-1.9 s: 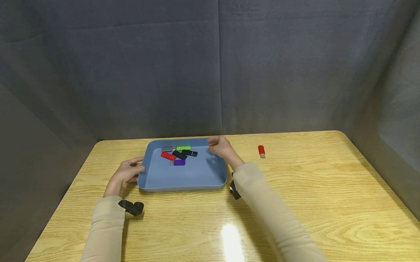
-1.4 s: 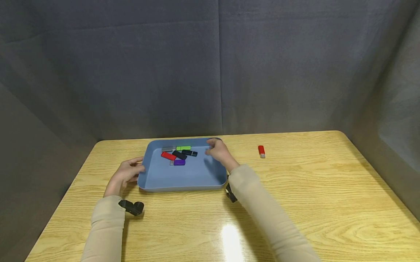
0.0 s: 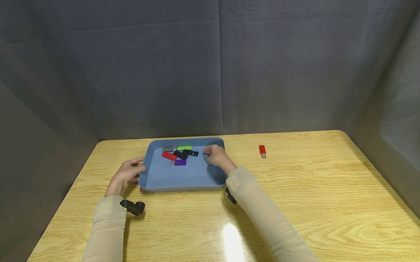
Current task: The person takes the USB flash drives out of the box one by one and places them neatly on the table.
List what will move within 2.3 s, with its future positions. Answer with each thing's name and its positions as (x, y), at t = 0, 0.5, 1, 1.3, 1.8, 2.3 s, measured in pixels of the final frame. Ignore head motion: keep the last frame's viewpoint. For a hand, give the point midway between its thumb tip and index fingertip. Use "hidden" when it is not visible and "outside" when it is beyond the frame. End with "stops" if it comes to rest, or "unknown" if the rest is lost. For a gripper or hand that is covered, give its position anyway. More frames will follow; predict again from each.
gray USB flash drive: (205, 156) (204, 157) (204, 158) (203, 158) (202, 150) (210, 143)
right hand: (208, 154) (208, 155) (207, 156) (206, 156) (205, 150) (212, 143)

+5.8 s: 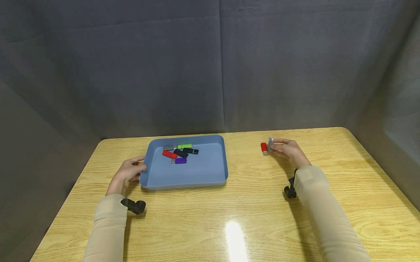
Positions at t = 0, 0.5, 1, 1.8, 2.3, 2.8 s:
right hand: (269, 143) (270, 145) (269, 146) (270, 146) (267, 138) (233, 130)

